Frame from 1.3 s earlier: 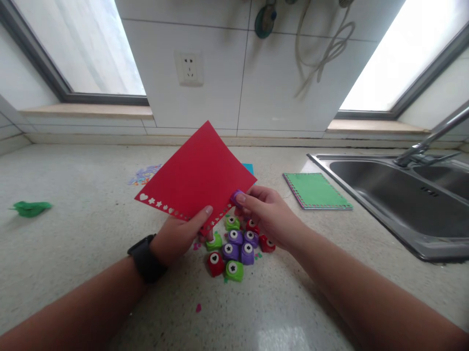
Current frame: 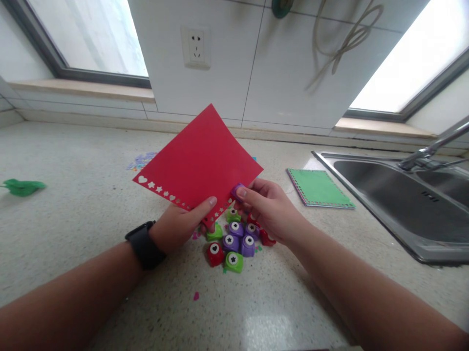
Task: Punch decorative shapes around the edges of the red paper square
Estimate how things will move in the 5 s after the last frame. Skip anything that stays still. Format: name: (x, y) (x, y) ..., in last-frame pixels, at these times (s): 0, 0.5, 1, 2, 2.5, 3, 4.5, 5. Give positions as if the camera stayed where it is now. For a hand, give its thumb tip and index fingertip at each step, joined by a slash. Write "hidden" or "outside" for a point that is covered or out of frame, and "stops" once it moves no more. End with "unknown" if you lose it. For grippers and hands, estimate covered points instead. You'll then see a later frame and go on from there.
red paper square: (199, 164) (200, 165) (201, 163) (199, 164) (202, 166) (211, 172) (232, 150) (229, 150)
purple craft punch: (238, 192) (238, 192) (238, 192) (248, 187) (248, 196) (247, 206) stops
left hand: (218, 200)/(214, 215) (219, 200)/(214, 214) (218, 200)/(216, 212) (214, 192)/(212, 210) (212, 192)/(214, 205) unknown
right hand: (235, 189)/(233, 191) (235, 188)/(234, 193) (235, 189)/(233, 192) (240, 185)/(239, 191) (231, 200)/(232, 205) (263, 169)/(251, 173) (259, 171)/(258, 174) (256, 171)/(254, 174)

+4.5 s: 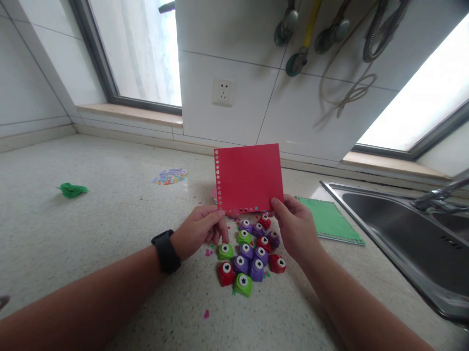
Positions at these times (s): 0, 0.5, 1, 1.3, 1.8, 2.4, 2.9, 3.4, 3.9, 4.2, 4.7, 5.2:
red paper square: (249, 178) (246, 178) (241, 180) (239, 180) (237, 180) (238, 181) (241, 178) (233, 178) (225, 174) (216, 169) (214, 171) (229, 171)
purple craft punch: (259, 230) (259, 230) (259, 230) (259, 230) (259, 230) (259, 230) (259, 230) (259, 230) (259, 228) (270, 206) (287, 203) (280, 213)
left hand: (226, 211)/(227, 231) (228, 221)/(226, 246) (231, 222)/(230, 249) (232, 222)/(228, 249) (231, 220)/(231, 251) (230, 219)/(231, 252) (227, 218)/(230, 247) (227, 208)/(230, 242) (224, 204)/(231, 227) (222, 201)/(232, 212) (224, 206)/(233, 217) (228, 212)/(234, 226)
right hand: (271, 198)/(270, 201) (269, 199)/(267, 201) (263, 201)/(261, 200) (262, 202)/(259, 202) (260, 202)/(258, 203) (259, 203)/(257, 203) (263, 201)/(261, 201) (277, 195)/(270, 194) (255, 229)/(257, 225) (269, 203)/(266, 205) (274, 209)/(279, 189) (266, 219)/(261, 197)

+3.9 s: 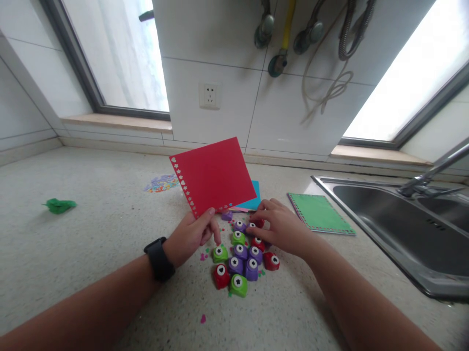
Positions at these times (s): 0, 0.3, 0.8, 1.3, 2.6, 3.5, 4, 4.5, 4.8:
red paper square: (214, 177) (205, 174) (203, 175) (217, 175) (190, 255) (186, 264) (188, 268) stops
purple craft punch: (251, 228) (260, 205) (274, 201) (267, 212) (280, 198) (266, 231) (269, 235) (265, 235) (257, 230)
left hand: (215, 207)/(223, 230) (212, 205)/(224, 214) (215, 209)/(225, 219) (218, 215)/(226, 229) (174, 252)/(177, 248) (167, 264)/(156, 270) (168, 269)/(159, 280) unknown
right hand: (248, 229)/(250, 225) (259, 202)/(257, 205) (262, 208)/(267, 188) (255, 219)/(248, 197) (266, 221)/(268, 195) (247, 261)/(256, 219) (249, 265)/(259, 221) (246, 265)/(255, 221) (242, 256)/(244, 216)

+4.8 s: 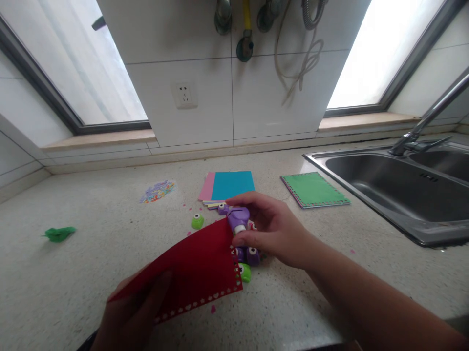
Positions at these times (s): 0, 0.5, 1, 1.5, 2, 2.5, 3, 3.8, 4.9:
purple craft punch: (238, 219) (234, 225) (229, 226) (226, 233) (226, 238) stops
left hand: (169, 270)/(171, 274) (174, 264)/(174, 268) (175, 260)/(177, 264) (174, 257)/(179, 256) (174, 256)/(178, 252) (175, 256)/(177, 252) stops
right hand: (230, 246)/(228, 208) (226, 236)/(226, 223) (223, 226)/(224, 229) (220, 233)/(229, 239) (218, 239)/(230, 246) (217, 239)/(229, 246) (217, 240)/(231, 247) (217, 241)/(232, 249) (218, 246)/(232, 249)

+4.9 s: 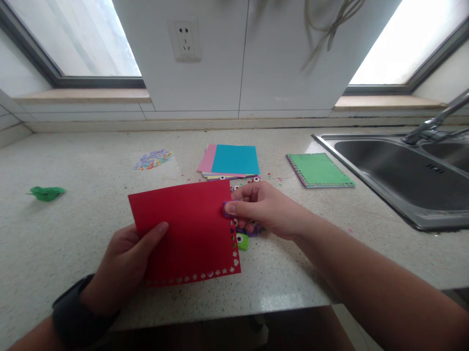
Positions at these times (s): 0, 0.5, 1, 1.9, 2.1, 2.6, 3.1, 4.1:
red paper square: (186, 232) (187, 232) (186, 232) (186, 231) (186, 230) (186, 228) (188, 228) (160, 203)
purple craft punch: (228, 209) (228, 209) (228, 210) (230, 208) (236, 196) (238, 188) stops
left hand: (171, 224)/(172, 219) (173, 226)/(172, 219) (172, 223)/(173, 218) (170, 225)/(171, 220) (169, 223)/(171, 219) (169, 221)/(173, 219) (169, 221)/(177, 219) (148, 203)/(149, 195)
right hand: (221, 213)/(235, 219) (220, 214)/(237, 219) (221, 216)/(235, 218) (222, 210)/(233, 212) (232, 190)/(237, 200) (236, 182)/(241, 186) (234, 185)/(236, 189) (252, 206)/(253, 204)

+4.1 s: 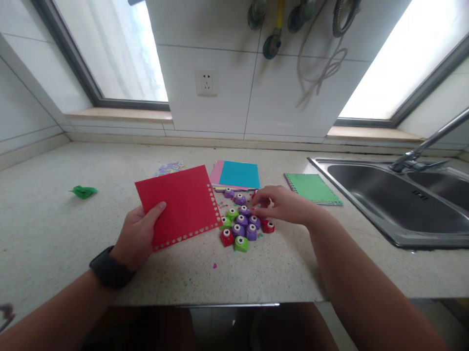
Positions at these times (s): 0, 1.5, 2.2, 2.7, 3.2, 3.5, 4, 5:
red paper square: (180, 206) (195, 229) stops
red craft punch: (256, 209) (249, 195) (247, 197) (242, 199) (239, 207) (236, 208) stops
left hand: (171, 204)/(171, 199) (183, 224)/(183, 225) (181, 226)/(183, 231) (184, 225)/(186, 235) (186, 223)/(185, 232) (186, 223)/(185, 232) (187, 220)/(188, 227) (188, 221)/(187, 226)
right hand: (252, 213)/(253, 212) (241, 210)/(248, 187) (237, 215)/(244, 190) (234, 214)/(234, 193) (233, 211)/(230, 209) (233, 207)/(232, 212) (233, 204)/(234, 209) (229, 207)/(233, 216)

